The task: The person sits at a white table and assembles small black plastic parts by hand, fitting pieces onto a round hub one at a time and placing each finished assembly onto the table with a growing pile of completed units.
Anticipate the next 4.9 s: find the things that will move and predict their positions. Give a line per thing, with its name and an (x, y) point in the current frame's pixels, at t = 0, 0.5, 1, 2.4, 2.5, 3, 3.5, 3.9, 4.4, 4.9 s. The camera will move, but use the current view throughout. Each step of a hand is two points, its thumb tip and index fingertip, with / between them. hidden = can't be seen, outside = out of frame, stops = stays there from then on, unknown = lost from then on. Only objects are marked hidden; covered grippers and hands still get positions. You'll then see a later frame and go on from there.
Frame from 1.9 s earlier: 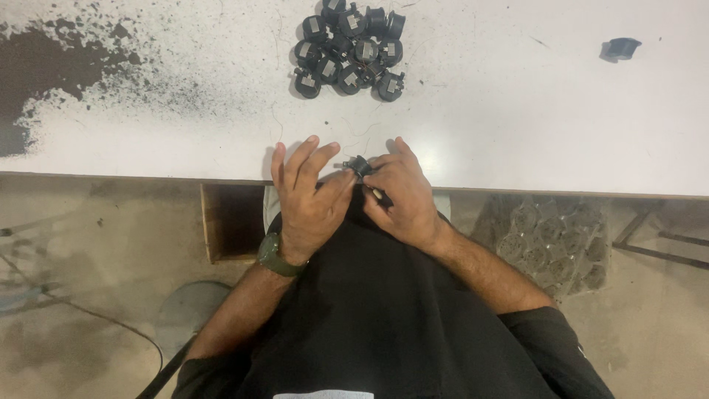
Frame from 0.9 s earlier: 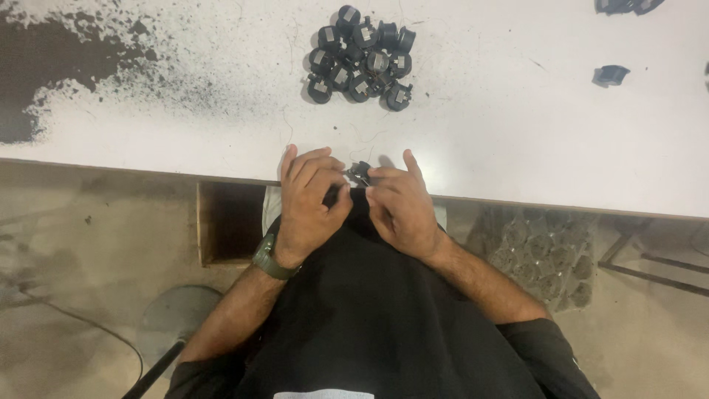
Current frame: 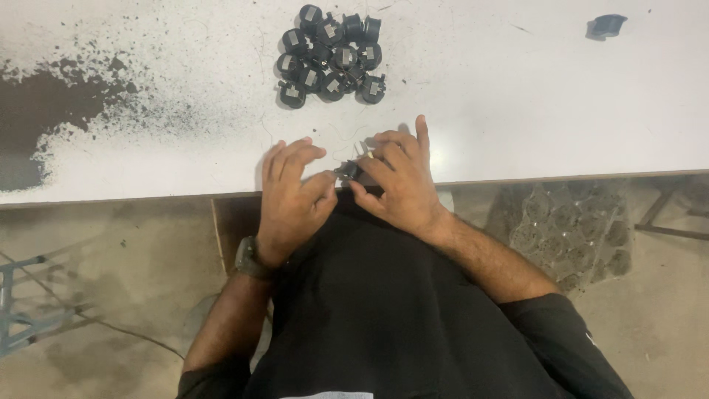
small blade tool: (367, 151) (369, 153) (369, 152) (372, 182) (379, 181) (424, 124) (397, 135) (393, 145) (406, 143) (393, 189)
black plastic bobbin: (348, 171) (352, 171) (354, 173) (364, 171) (371, 171) (484, 61) stops
black plastic bobbin: (372, 89) (372, 89) (372, 89) (372, 89) (372, 89) (376, 91) (380, 155) (376, 165) stops
left hand: (329, 183)/(329, 180) (334, 183)/(333, 175) (333, 182)/(332, 176) (354, 182)/(347, 180) (362, 182)/(355, 179) (395, 91)/(371, 77) (354, 179)/(353, 141) (358, 176)/(355, 170) (351, 200)/(335, 168) (365, 181)/(363, 170)
right hand: (355, 188)/(358, 163) (359, 190)/(363, 164) (360, 191)/(363, 165) (376, 192)/(375, 185) (381, 193)/(379, 184) (417, 155)/(414, 138) (381, 173)/(393, 149) (378, 180)/(391, 158) (386, 181)/(396, 158) (388, 187)/(390, 178)

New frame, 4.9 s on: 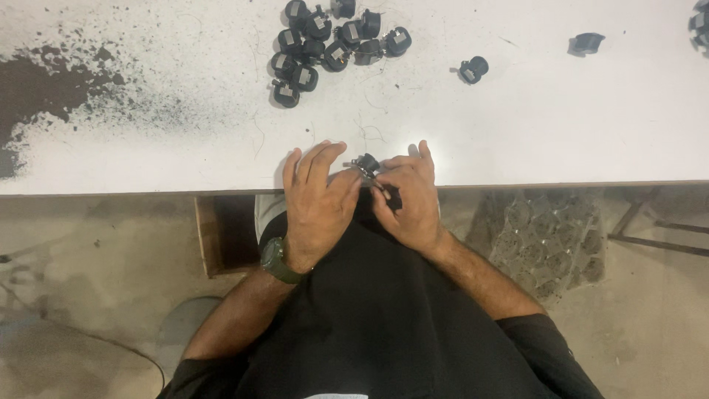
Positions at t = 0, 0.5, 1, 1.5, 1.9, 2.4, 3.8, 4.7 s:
small blade tool: (383, 191) (380, 196) (377, 197) (370, 187) (376, 182) (378, 152) (386, 202) (381, 204)
right hand: (378, 189)/(380, 180) (373, 194)/(375, 183) (371, 195)/(374, 189) (370, 188)/(369, 189) (381, 184)/(371, 176) (365, 191)/(372, 165) (377, 198)/(382, 189) (376, 199)/(375, 194)

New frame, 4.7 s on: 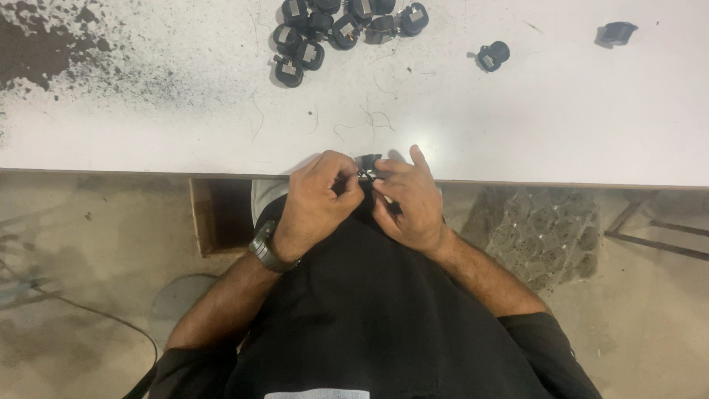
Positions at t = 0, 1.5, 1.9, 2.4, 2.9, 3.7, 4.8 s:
small blade tool: (384, 196) (422, 69) (409, 130) (395, 188) (396, 184) (389, 188) (400, 141)
black plastic bobbin: (369, 165) (513, 11) stops
black plastic bobbin: (413, 19) (406, 92) (387, 152) (385, 155) (383, 155) (380, 153) (384, 163)
left hand: (354, 177)/(350, 172) (366, 153)/(373, 121) (369, 169)/(372, 156) (368, 165)/(369, 156) (369, 168)/(369, 164) (365, 167)/(367, 161) (362, 165)/(365, 160)
right hand: (378, 191)/(379, 185) (400, 109)/(416, 85) (383, 166)/(400, 142) (391, 187)/(397, 179) (388, 181)/(392, 172) (386, 186)/(391, 184) (391, 178)/(395, 157)

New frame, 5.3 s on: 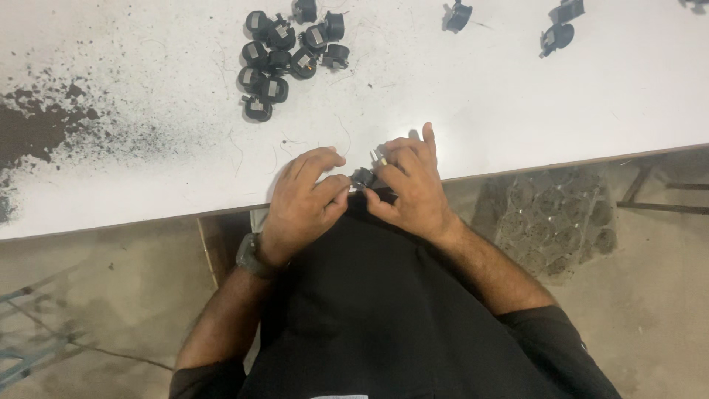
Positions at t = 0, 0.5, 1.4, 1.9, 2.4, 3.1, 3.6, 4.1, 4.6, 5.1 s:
small blade tool: (379, 158) (378, 158) (380, 200) (434, 122) (388, 131) (390, 148) (386, 153) (388, 192) (381, 196) (379, 199)
black plastic bobbin: (362, 177) (361, 179) (366, 179) (458, 38) stops
black plastic bobbin: (336, 57) (336, 57) (336, 57) (331, 54) (354, 147) (369, 170) (367, 169) (363, 171) stops
black plastic bobbin: (304, 64) (304, 64) (304, 64) (317, 92) (330, 117) (297, 70) stops
left hand: (341, 190)/(344, 183) (343, 183)/(343, 176) (351, 192)/(344, 190) (324, 88)/(335, 53) (349, 160)/(356, 132) (356, 183)/(357, 152) (350, 196)/(341, 190) (355, 189)/(350, 176) (351, 189)/(351, 180) (354, 185)/(353, 177)
right hand: (369, 194)/(376, 170) (369, 195)/(376, 174) (376, 198)/(375, 190) (436, 136)/(439, 122) (372, 182)/(380, 149) (376, 184)/(380, 161) (366, 183)/(380, 167) (389, 196)/(395, 187) (375, 194)/(376, 186) (373, 196)/(375, 189)

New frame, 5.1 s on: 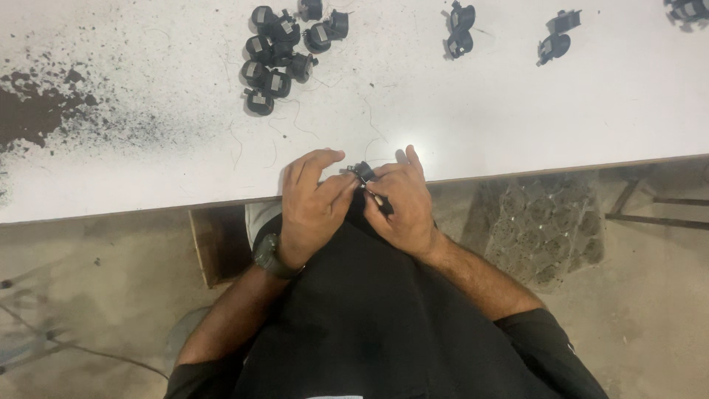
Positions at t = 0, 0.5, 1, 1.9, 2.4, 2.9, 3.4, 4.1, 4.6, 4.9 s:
small blade tool: (376, 197) (365, 189) (365, 189) (402, 148) (371, 155) (370, 158) (367, 160) (378, 205) stops
black plastic bobbin: (362, 172) (355, 173) (353, 174) (342, 166) (362, 179) (363, 179) (366, 181) (353, 177) (344, 179) (340, 178)
left hand: (352, 182)/(351, 174) (347, 182)/(347, 176) (344, 185)/(346, 179) (349, 167)/(338, 158) (342, 176)/(341, 175) (336, 189)/(336, 181) (343, 185)/(344, 178) (348, 185)/(345, 180) stops
right hand: (370, 195)/(372, 188) (369, 196)/(370, 196) (368, 190)/(367, 188) (367, 181)/(387, 161) (354, 193)/(361, 168) (353, 195)/(361, 170) (356, 200)/(361, 173) (370, 203)/(373, 193) (373, 199)/(373, 191) (372, 194)/(372, 188)

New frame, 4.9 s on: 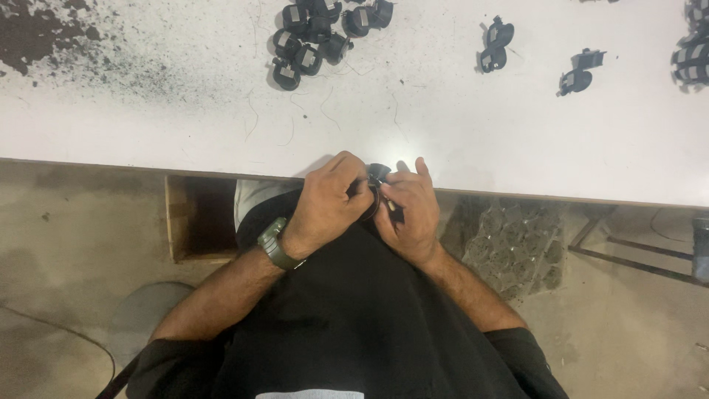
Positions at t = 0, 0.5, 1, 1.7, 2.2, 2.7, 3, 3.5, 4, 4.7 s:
small blade tool: (388, 202) (457, 148) (389, 152) (369, 142) (367, 195) (369, 194) (369, 195) (369, 195) (361, 185) (376, 144)
black plastic bobbin: (378, 174) (478, 109) stops
black plastic bobbin: (286, 75) (286, 75) (357, 167) (354, 167) (355, 167) (354, 165) (355, 165) (356, 166) (353, 166) (350, 164)
left hand: (363, 183)/(360, 179) (303, 95)/(263, 70) (360, 183)/(349, 156) (342, 182)/(340, 171) (341, 182)/(341, 171) (340, 182)/(342, 172) (342, 185)/(343, 180) (342, 178)/(341, 172) (343, 178)/(342, 172) (332, 169)/(332, 146)
right hand: (380, 194)/(384, 189) (456, 160)/(459, 151) (376, 194)/(379, 163) (357, 187)/(357, 152) (362, 193)/(367, 185) (362, 192)/(364, 183) (362, 190)/(365, 183) (362, 190)/(364, 184) (361, 186)/(363, 189) (358, 187)/(365, 156)

